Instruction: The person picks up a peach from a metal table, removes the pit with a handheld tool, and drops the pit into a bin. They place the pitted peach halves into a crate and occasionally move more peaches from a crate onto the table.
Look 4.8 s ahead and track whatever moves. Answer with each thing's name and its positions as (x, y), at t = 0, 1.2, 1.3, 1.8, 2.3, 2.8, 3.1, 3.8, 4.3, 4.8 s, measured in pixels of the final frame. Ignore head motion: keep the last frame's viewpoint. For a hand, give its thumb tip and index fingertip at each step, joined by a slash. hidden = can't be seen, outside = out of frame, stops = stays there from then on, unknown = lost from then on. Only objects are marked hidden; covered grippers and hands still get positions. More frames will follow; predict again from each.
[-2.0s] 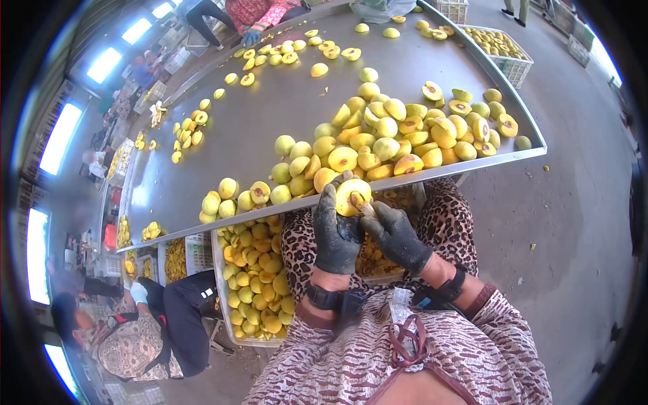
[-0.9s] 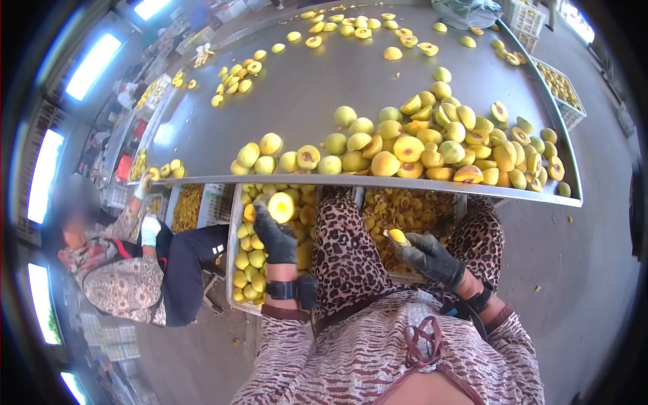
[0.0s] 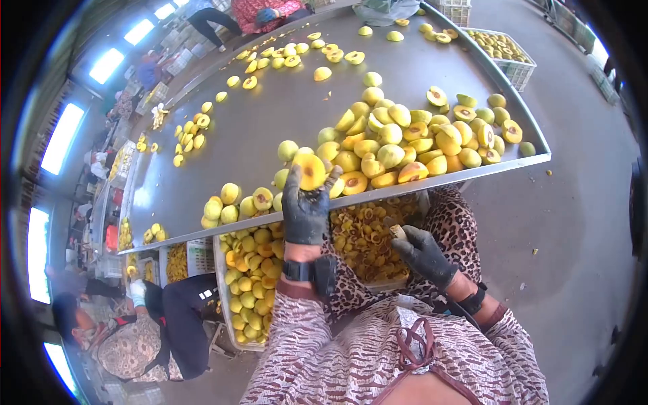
pitting tool with wooden handle: (398, 232) (365, 258) (380, 248) (393, 239) (392, 202) (390, 225) (382, 231) (365, 243) (342, 287) (376, 258)
yellow peach half: (309, 171) (301, 237) (267, 248) hidden hidden hidden hidden hidden hidden hidden
yellow peach half: (333, 186) (333, 186) (333, 186) (322, 171) (367, 213) (372, 215) (369, 216) (350, 225) (301, 273) hidden
left hand: (295, 169)/(310, 157) (268, 219)/(296, 223) (239, 231)/(260, 228) (330, 175)/(315, 155) (362, 222)/(365, 193) (370, 217)/(371, 195) (371, 218)/(368, 199) (327, 219)/(347, 215) (268, 254)/(297, 264) (248, 281)/(244, 275)
right hand: (393, 242)/(397, 245) (372, 272)/(372, 284) (377, 257)/(388, 257) (388, 250)/(396, 251) (373, 210)/(377, 196) (387, 242)/(390, 237) (374, 245)/(374, 237) (347, 256)/(347, 255) (336, 305)/(322, 289) (367, 265)/(368, 263)

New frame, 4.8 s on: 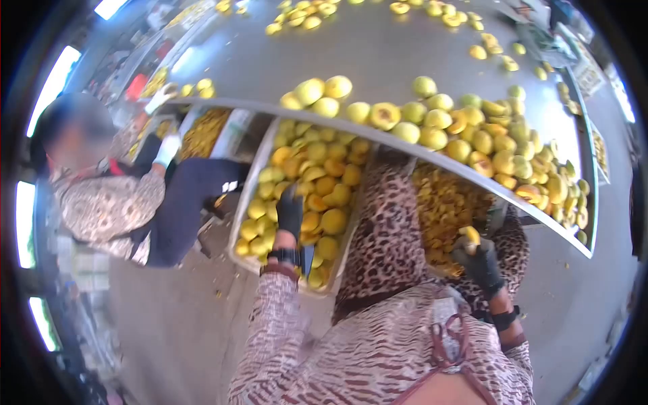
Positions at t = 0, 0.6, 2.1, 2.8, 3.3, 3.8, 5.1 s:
pitting tool with wooden handle: (470, 245) (463, 240) (482, 225) (478, 251) (463, 245) (450, 236) (472, 236)
yellow peach half: (437, 119) (437, 119) (490, 205) (495, 213) (256, 172) hidden hidden
left hand: (293, 191)/(291, 182) (409, 128)/(401, 109) (491, 195)/(486, 187) (479, 170)/(495, 202) (242, 164)/(245, 158) (253, 158)/(248, 156) (450, 113)/(455, 104)
right hand: (457, 246)/(459, 245) (462, 241)/(465, 248) (475, 220)/(469, 216) (461, 263)/(462, 241) (448, 253)/(453, 254) (438, 243)/(444, 241) (467, 238)/(471, 241)

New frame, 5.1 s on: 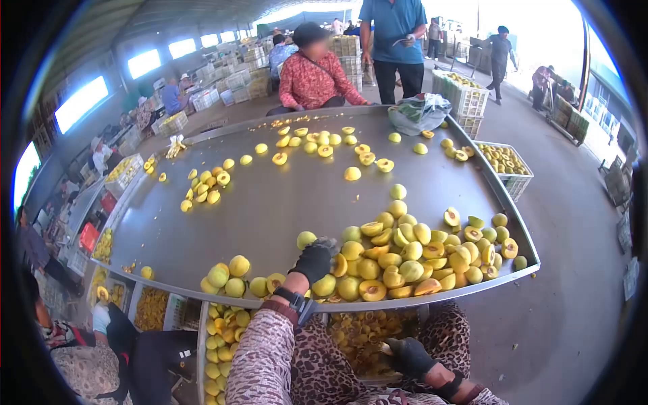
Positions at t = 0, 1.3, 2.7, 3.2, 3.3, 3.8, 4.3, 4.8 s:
pitting tool with wooden handle: (386, 348) (380, 331) (362, 365) (367, 360) (364, 361) (369, 341) (367, 346) (373, 345)
yellow peach half: hidden (367, 321) (342, 348) hidden hidden hidden hidden hidden
left hand: (331, 256)/(335, 245) (344, 314)/(366, 305) (301, 329)/(331, 336) (251, 314)/(246, 307) (266, 316)/(263, 309) (278, 313)/(275, 309) (279, 314)/(278, 312) (273, 328)/(263, 312)
right hand: (380, 353)/(387, 352) (372, 344)/(381, 340) (364, 375)/(360, 364) (368, 370)/(364, 363) (363, 368)/(366, 366) (369, 354)/(368, 350) (369, 356)/(368, 349) (371, 356)/(377, 351)

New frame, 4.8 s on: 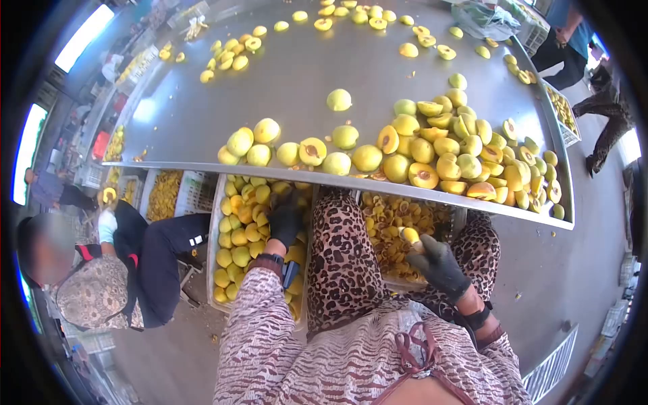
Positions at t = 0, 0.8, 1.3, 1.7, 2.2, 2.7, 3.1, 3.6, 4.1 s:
pitting tool with wooden handle: (416, 244) (440, 249) (427, 220) (416, 236) (410, 229) (403, 231) (392, 243) (402, 254) hidden
yellow peach half: (312, 152) (318, 134) (417, 217) (398, 208) (399, 219) (386, 220) (383, 227) (394, 251) hidden
left hand: (298, 207)/(289, 188) (332, 134)/(325, 128) (418, 214)/(422, 194) (373, 201)/(393, 185) (372, 212)/(393, 193) (356, 208)/(380, 200) (348, 211)/(378, 210) (375, 221)/(390, 229) (387, 267)/(384, 264)
right hand: (411, 256)/(419, 251) (432, 259)/(440, 258) (423, 227)/(438, 203) (409, 247)/(419, 244) (399, 242)/(401, 239) (392, 244)/(395, 238) (386, 254)/(382, 246) (390, 286)/(387, 268) (380, 299)/(378, 293)

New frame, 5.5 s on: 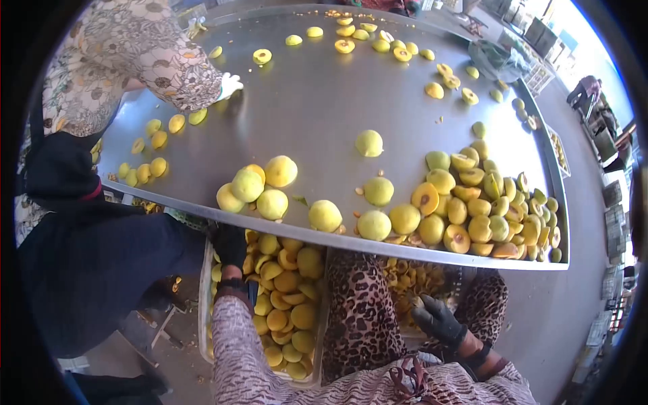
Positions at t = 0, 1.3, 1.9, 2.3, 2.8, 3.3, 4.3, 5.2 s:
pitting tool with wooden handle: (419, 303) (483, 301) (479, 306) (487, 299) (492, 310) (483, 298) (473, 322) (448, 336)
yellow peach half: hidden (399, 227) (427, 230) (424, 226) (477, 251) (479, 288) (494, 330) hidden
left hand: (239, 225)/(230, 218) (404, 210)/(403, 184) (436, 216)/(421, 191) (425, 231)/(424, 208) (466, 243)/(471, 226) (476, 284)/(476, 264) (496, 298)/(494, 305) (295, 259)/(289, 250)
right hand: (416, 313)/(419, 314) (480, 309)/(479, 305) (472, 316)/(478, 309) (481, 310)/(484, 308) (487, 319)/(488, 317) (478, 309)/(474, 309) (472, 324)/(460, 331) (454, 349)/(448, 342)

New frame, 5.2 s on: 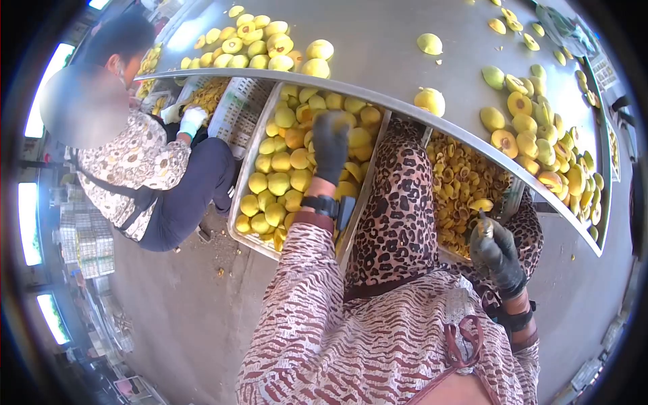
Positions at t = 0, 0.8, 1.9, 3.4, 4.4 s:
pitting tool with wooden handle: (485, 227) (479, 209) (467, 216) (517, 228) (478, 215)
yellow peach half: (429, 102) (429, 102) (429, 102) (432, 102) (462, 201)
left hand: (344, 125)/(340, 118) (361, 142)/(360, 127) (355, 166)/(347, 153) (435, 114)/(436, 88) (466, 153)/(475, 184)
right hand: (490, 239)/(483, 241) (475, 222)/(473, 217) (460, 228)/(467, 217) (512, 234)/(511, 232) (469, 230)/(476, 223)

